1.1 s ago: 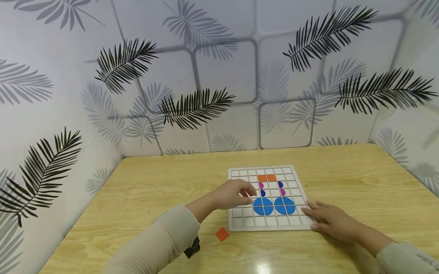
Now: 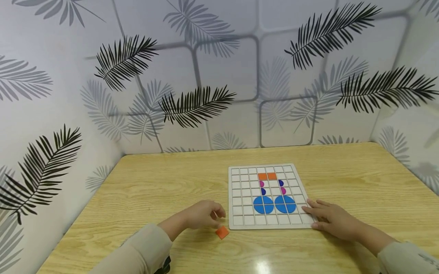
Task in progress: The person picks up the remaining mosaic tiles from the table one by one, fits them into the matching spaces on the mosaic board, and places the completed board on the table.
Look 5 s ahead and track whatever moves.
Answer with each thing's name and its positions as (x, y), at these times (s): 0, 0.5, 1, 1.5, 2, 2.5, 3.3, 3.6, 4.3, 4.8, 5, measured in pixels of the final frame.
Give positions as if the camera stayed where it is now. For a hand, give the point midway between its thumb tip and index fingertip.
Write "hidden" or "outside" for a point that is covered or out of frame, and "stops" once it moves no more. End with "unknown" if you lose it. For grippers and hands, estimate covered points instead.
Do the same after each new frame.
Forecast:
orange square mosaic tile: (222, 232) (223, 232) (222, 232) (220, 232) (224, 227) (241, 211) (263, 187) (270, 180) (281, 171) (282, 174) (282, 175)
left hand: (224, 215) (223, 222) (223, 226) (221, 224) (225, 217) (240, 203) (260, 181) (266, 174) (276, 165) stops

